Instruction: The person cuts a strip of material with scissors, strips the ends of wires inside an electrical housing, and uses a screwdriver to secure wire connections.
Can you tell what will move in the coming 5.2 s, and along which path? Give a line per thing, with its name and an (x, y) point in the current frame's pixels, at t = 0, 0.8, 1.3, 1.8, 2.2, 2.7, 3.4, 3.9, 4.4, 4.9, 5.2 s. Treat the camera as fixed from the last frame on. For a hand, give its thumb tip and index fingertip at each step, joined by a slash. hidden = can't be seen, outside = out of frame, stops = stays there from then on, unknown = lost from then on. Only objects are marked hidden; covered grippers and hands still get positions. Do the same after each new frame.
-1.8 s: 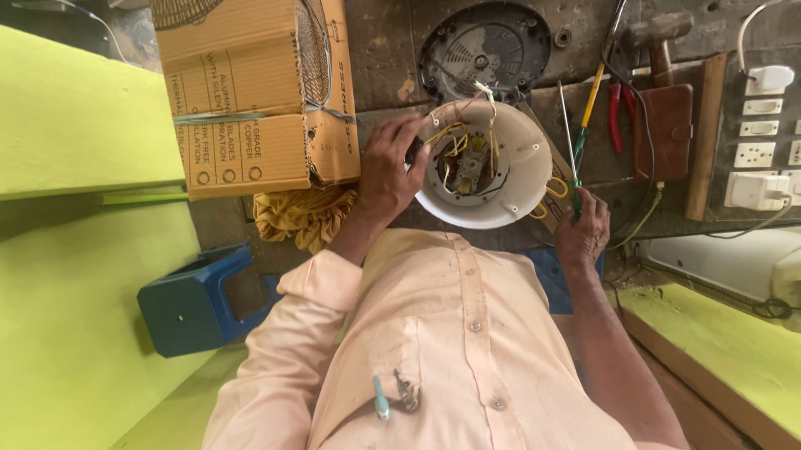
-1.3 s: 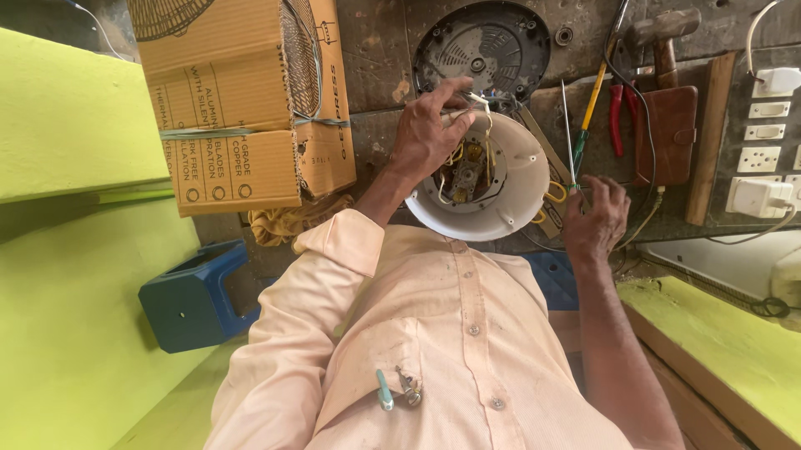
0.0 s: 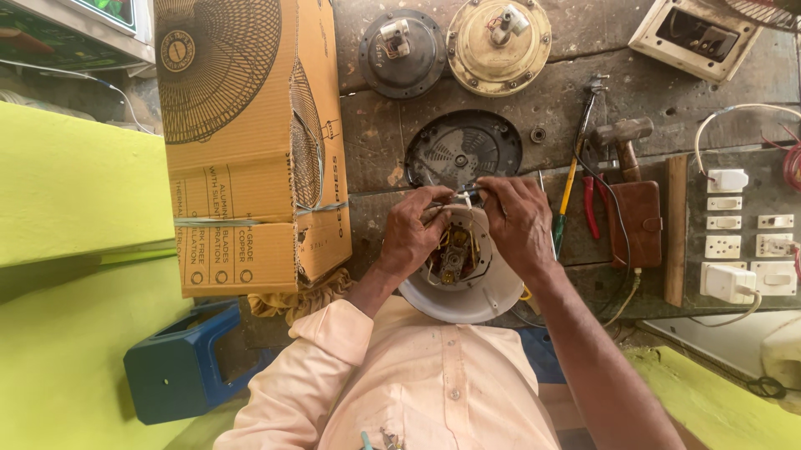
white round motor housing: (461, 262) (452, 274) (445, 268) (449, 262) (448, 261) (447, 263) (443, 251) stops
green-handled screwdriver: (542, 183) (542, 183) (533, 266) (553, 256) (527, 211) stops
long printed sandpaper strip: (517, 267) (517, 267) (517, 267) (517, 267) (518, 280) (522, 297) (523, 340) (503, 368) (469, 372) (470, 379) (494, 324)
left hand: (451, 213)/(449, 189) (402, 275)/(399, 256) (393, 288)/(391, 271) (391, 297)/(387, 279) (390, 297)/(387, 281) (391, 300)/(387, 284) (415, 320)/(413, 300) (461, 353)/(468, 321) (469, 380)/(483, 350) (473, 409)/(491, 381) (476, 387)/(501, 325)
right hand: (484, 195)/(482, 182) (546, 262)/(546, 256) (545, 300)/(558, 289) (570, 288)/(575, 275) (530, 297)/(545, 281) (568, 312)/(573, 298) (626, 373)/(633, 346) (576, 359)/(603, 334) (511, 365)/(524, 329) (540, 323)/(543, 287) (601, 298)/(654, 260)

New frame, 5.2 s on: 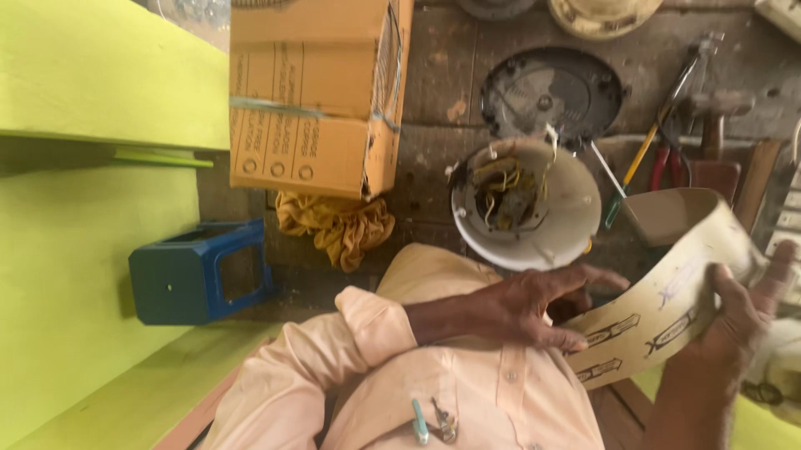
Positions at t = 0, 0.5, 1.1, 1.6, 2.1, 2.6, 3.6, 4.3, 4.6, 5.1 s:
white round motor housing: (526, 204) (526, 204) (526, 204) (527, 212) (527, 220) (532, 214) (507, 213) stops
long printed sandpaper strip: (682, 269) (723, 184) (651, 198) (652, 203) (627, 214) (631, 206) (638, 209) (640, 213) (640, 207) (636, 205)
left hand: (582, 348)/(619, 289) (584, 296)/(589, 289) (555, 269)/(569, 240) (470, 198)/(461, 157) (501, 203)/(480, 154) (514, 199)/(485, 155) (451, 207)/(444, 177) (489, 242)/(508, 195) stops
right hand: (722, 282)/(786, 252) (759, 222)/(765, 203) (667, 233)/(701, 209) (615, 245)/(622, 238) (577, 239)/(574, 248) (577, 230)/(574, 238) (573, 229)/(571, 229) (570, 233)/(568, 230) stops

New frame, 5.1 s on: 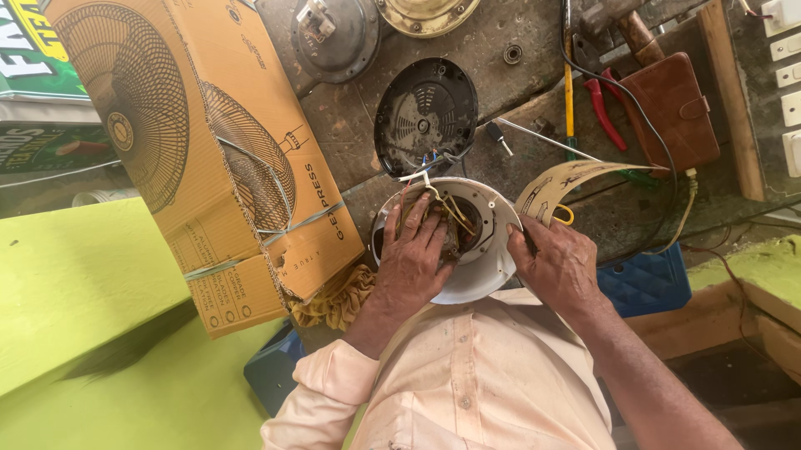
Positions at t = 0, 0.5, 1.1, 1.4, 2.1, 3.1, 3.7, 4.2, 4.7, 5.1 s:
white round motor housing: (451, 239) (450, 238) (453, 238) (440, 261) stops
long printed sandpaper strip: (548, 191) (548, 194) (585, 189) (614, 252) (453, 209) (420, 246) (410, 239) (415, 245) (421, 251) (432, 246)
yellow-handled scissors: hidden hidden hidden hidden (538, 237) (592, 233) (515, 327) (484, 330) (455, 340) (467, 325)
left hand: (452, 268)/(443, 222) (450, 268)/(443, 223) (451, 270)/(446, 224) (467, 293)/(460, 249) (398, 257)/(393, 244) (379, 254)/(356, 230) (380, 248)/(334, 218) (385, 253)/(345, 212) (394, 255)/(357, 217) (403, 253)/(371, 213)
right hand: (515, 231)/(518, 219) (516, 232)/(518, 220) (573, 214)/(572, 180) (661, 206)/(697, 157) (606, 139)/(616, 127) (608, 248)/(623, 231) (532, 327)/(522, 317) (499, 318)/(493, 315) (469, 321)/(468, 319) (479, 303)/(478, 311)

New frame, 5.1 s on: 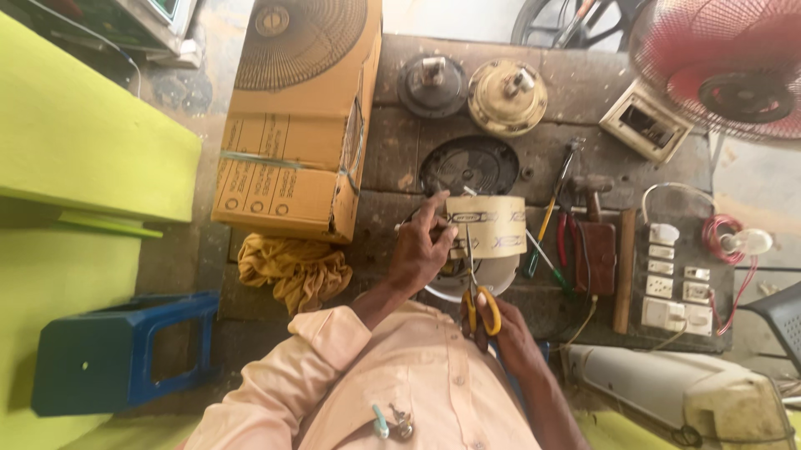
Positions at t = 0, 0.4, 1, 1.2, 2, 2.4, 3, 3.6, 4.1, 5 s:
long printed sandpaper strip: (492, 226) (493, 222) (497, 239) (501, 242) (526, 257) (536, 249) (502, 301) (502, 301) (550, 290) (512, 323)
yellow-handled scissors: (478, 300) (480, 298) (482, 298) (484, 304) (516, 294) (548, 297) (527, 286) (520, 297) (513, 308) (513, 308)
small sandpaper piece: hidden hidden hidden hidden (493, 249) (486, 248) (445, 246) (455, 240) (450, 245) (427, 238)
left hand: (454, 230)/(447, 192) (457, 223)/(449, 185) (463, 240)/(457, 200) (463, 241)/(457, 202) (493, 261)/(489, 229) (489, 258)/(485, 225) (441, 247)/(443, 240) (445, 254)/(444, 249) (445, 261)/(444, 254) (423, 250)/(422, 243)
right hand: (483, 294)/(464, 311) (485, 297)/(465, 309) (486, 290)/(465, 306) (482, 296)/(465, 305) (512, 287)/(489, 296) (541, 289)/(526, 293) (516, 296)/(524, 287) (544, 274)/(534, 271) (555, 276)/(566, 250) (514, 299)/(531, 274)

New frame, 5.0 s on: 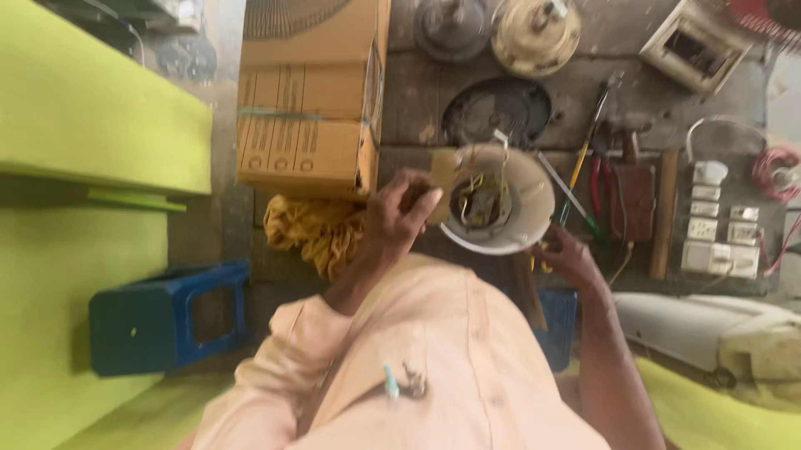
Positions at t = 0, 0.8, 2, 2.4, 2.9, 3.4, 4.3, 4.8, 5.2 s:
small sandpaper piece: (441, 181) (447, 180) (480, 208) (491, 205) (486, 205) (476, 207) (475, 217) (472, 224) (458, 225)
left hand: (437, 194)/(435, 188) (441, 195)/(439, 189) (492, 230)/(496, 192) (487, 217)/(488, 194) (480, 216)/(478, 204) (474, 208)/(478, 196) (478, 228)/(479, 226) (469, 260)/(481, 222) (446, 238)/(457, 223)
right hand: (530, 251)/(547, 226) (560, 203)/(564, 189) (506, 215)/(498, 204) (502, 230)/(496, 194) (493, 226)/(489, 203) (489, 216)/(489, 196) (485, 221)/(484, 208) (480, 226)/(477, 219) (466, 230)/(456, 219)

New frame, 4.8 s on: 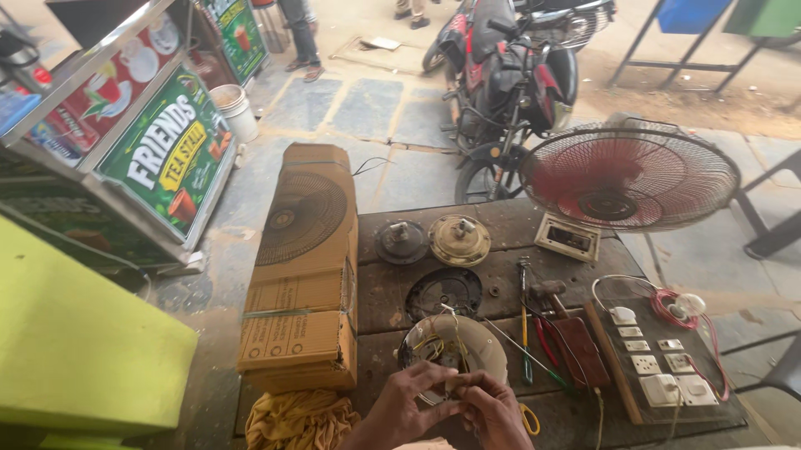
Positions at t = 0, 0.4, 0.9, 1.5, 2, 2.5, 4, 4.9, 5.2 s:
small sandpaper piece: (456, 384) (445, 387) (441, 377) (436, 378) (444, 379) (450, 368) (453, 357) (456, 338) (458, 340)
left hand: (458, 411)/(458, 374) (436, 397)/(441, 383) (435, 382)/(438, 368) (432, 386)/(433, 374) (435, 383)/(438, 381) (447, 366)/(446, 361) (450, 359)/(451, 352) (452, 340)/(453, 333) (455, 343)/(455, 337)
right hand: (465, 388)/(462, 384) (454, 392)/(444, 386) (449, 394)/(447, 376) (441, 386)/(441, 376) (449, 395)/(448, 382) (460, 376)/(458, 369) (459, 368)/(457, 360) (457, 347)/(458, 343) (460, 350)/(461, 345)

